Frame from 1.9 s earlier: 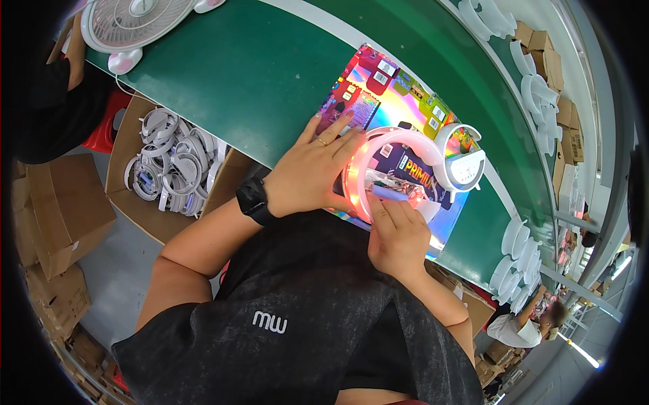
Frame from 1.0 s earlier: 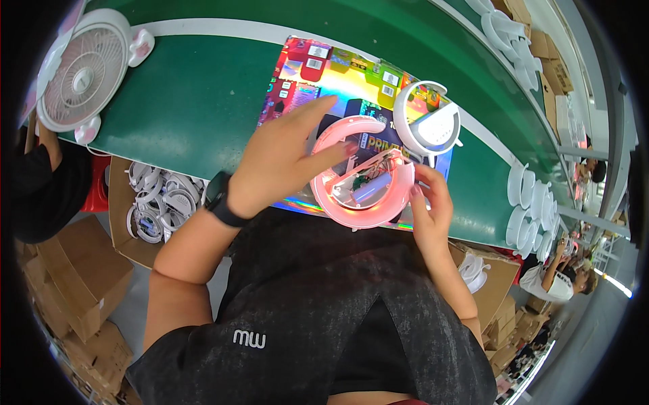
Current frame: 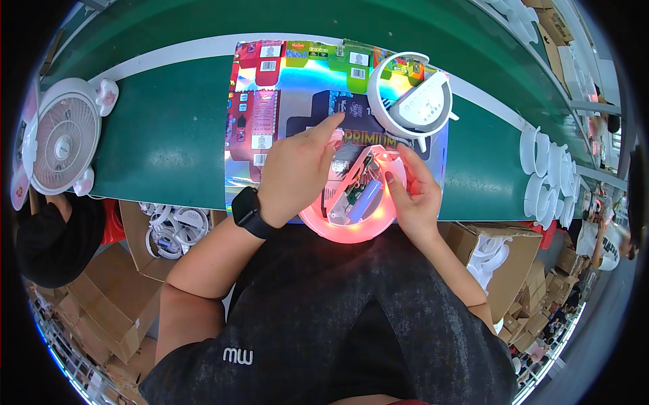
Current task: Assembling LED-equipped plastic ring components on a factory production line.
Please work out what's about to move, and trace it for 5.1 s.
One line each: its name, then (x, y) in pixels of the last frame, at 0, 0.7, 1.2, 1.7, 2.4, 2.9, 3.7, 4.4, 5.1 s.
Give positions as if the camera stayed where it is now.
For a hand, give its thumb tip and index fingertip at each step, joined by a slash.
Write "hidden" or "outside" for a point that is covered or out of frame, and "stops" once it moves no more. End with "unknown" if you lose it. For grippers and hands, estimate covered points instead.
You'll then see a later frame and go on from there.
glowing pink LED ring housing: (350, 190) (386, 209) (410, 226) (511, 14) hidden hidden hidden hidden hidden
left hand: (330, 147)/(339, 121) (322, 167)/(317, 142) (316, 154)/(311, 160) (305, 136)/(307, 140) outside/(427, 380) outside outside/(414, 400) outside/(427, 397) (523, 372)/(541, 371)
right hand: (389, 177)/(395, 149) (398, 179)/(402, 162) (386, 155)/(374, 171) (427, 30)/(424, 29) (358, 94)/(364, 77) unknown

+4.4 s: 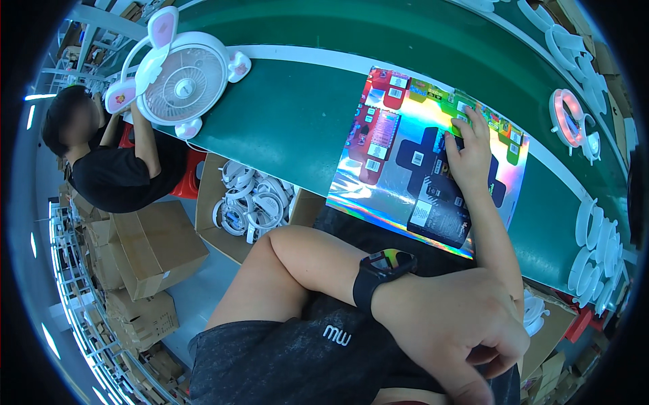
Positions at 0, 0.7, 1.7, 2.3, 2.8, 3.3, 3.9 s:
left hand: outside/(467, 375) (546, 362)/(562, 355) (453, 126)/(451, 112) (453, 126)/(452, 112) (455, 125)/(451, 110) (261, 77)/(254, 66) (216, 126)/(216, 113)

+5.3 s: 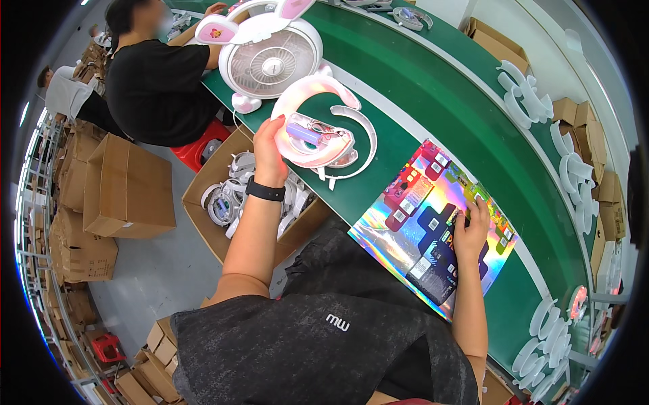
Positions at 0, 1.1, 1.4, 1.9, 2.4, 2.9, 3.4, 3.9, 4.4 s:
glowing pink LED ring housing: (314, 124) (287, 123) (294, 124) (348, 141) (382, 153) (382, 177) (392, 184) (396, 186) (408, 212)
white plastic ring cover: (345, 147) (348, 152) (390, 157) (446, 180) (459, 187) (459, 186) (462, 187) (462, 187) (469, 186)
left hand: (278, 118)/(284, 112) (260, 126)/(249, 121) (261, 130)/(261, 120) (313, 136)/(299, 125) (347, 149)/(321, 125) (353, 154)/(355, 152) (364, 156)/(373, 156) (367, 159)/(374, 155) (383, 189)/(373, 169)
right hand: (463, 213)/(469, 202) (370, 188)/(373, 175) (410, 202)/(415, 194) (444, 226)/(453, 220) (447, 226)/(458, 222) (445, 226)/(458, 222) (446, 229)/(459, 225) (447, 228)/(460, 224) (458, 225)/(469, 215)

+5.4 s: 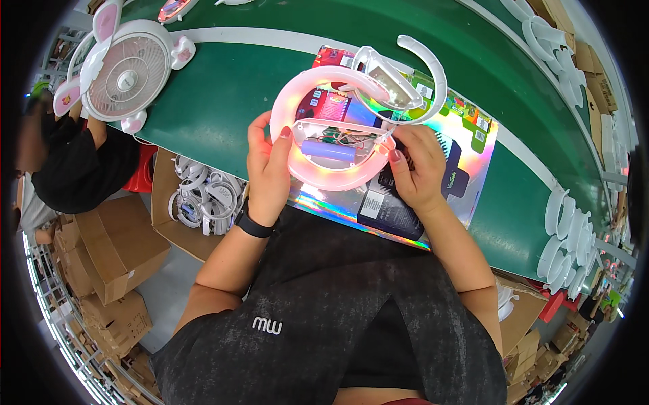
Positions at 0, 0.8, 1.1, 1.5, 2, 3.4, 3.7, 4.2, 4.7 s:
glowing pink LED ring housing: (333, 130) (341, 127) (369, 131) (356, 130) (357, 130) (347, 149) (346, 148) (349, 153) (346, 155)
left hand: (283, 128)/(274, 112) (301, 132)/(284, 110) (338, 133)/(316, 110) (341, 132)/(305, 97) (381, 147)/(394, 117) (378, 210)/(386, 170) (385, 215)/(386, 166) (390, 216)/(380, 166) (386, 212)/(379, 169)
right hand: (388, 150)/(395, 128) (386, 145)/(382, 125) (415, 143)/(407, 128) (407, 135)/(400, 123) (403, 126)/(396, 121) (398, 157)/(395, 132) (397, 162)/(398, 135) (394, 173)/(400, 144) (394, 176)/(399, 149)

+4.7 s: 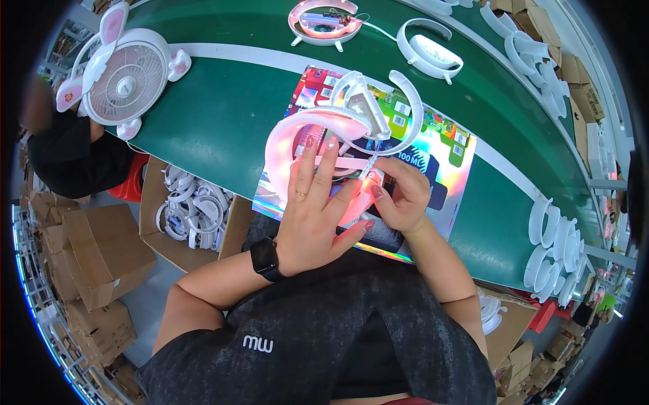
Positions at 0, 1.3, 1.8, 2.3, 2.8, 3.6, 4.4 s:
glowing pink LED ring housing: (322, 165) (326, 163) (329, 161) (312, 149) (228, 127) (194, 118) (186, 125)
white plastic ring cover: (375, 111) (375, 111) (375, 111) (378, 120) (345, 119) (292, 135) (194, 98)
ring housing with bare red LEDs: (324, 21) (324, 21) (324, 21) (324, 21) (324, 21) (324, 21) (502, 106)
white plastic ring cover: (430, 50) (430, 50) (430, 50) (430, 50) (512, 108) (529, 123) (503, 104)
left hand: (363, 222)/(355, 180) (353, 216)/(354, 185) (358, 210)/(352, 163) (337, 200)/(327, 155) (260, 155)/(244, 143) (323, 187)/(313, 171) (180, 99)/(173, 101)
right hand: (370, 187)/(374, 161) (373, 193)/(378, 168) (377, 171)/(376, 150) (376, 163)/(378, 143) (493, 116)/(501, 107) (517, 132)/(522, 129) (493, 113)/(500, 110)

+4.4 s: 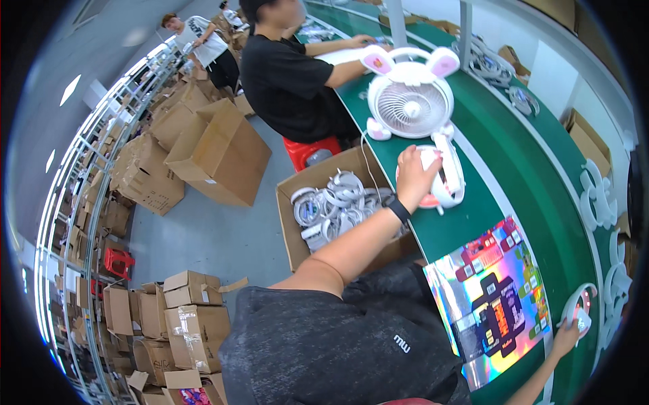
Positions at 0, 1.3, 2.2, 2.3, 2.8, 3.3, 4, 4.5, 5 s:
white plastic ring cover: (447, 172) (447, 190) stops
ring housing with bare red LEDs: (580, 306) (581, 347) (587, 320) (586, 321) (560, 299) (508, 304) (501, 298) (489, 304) (488, 292)
white plastic ring cover: (578, 316) (580, 344) (586, 317) (585, 319) (557, 304) (505, 309) (532, 336) (544, 359) (531, 338)
left hand: (437, 161)/(427, 155) (419, 164)/(409, 155) (382, 142)/(378, 139) (383, 141)/(379, 138) (483, 258)/(490, 227) (496, 289)/(502, 272) (487, 289)/(498, 275) (483, 284)/(492, 282) (482, 283)/(491, 280)
right hand: (568, 320)/(573, 320) (570, 340)/(577, 339) (572, 336)/(573, 334) (571, 337)/(573, 335) (535, 344)/(542, 338) (481, 349)/(490, 341) (515, 363)/(520, 366) (517, 382)/(525, 384) (526, 374)/(525, 366)

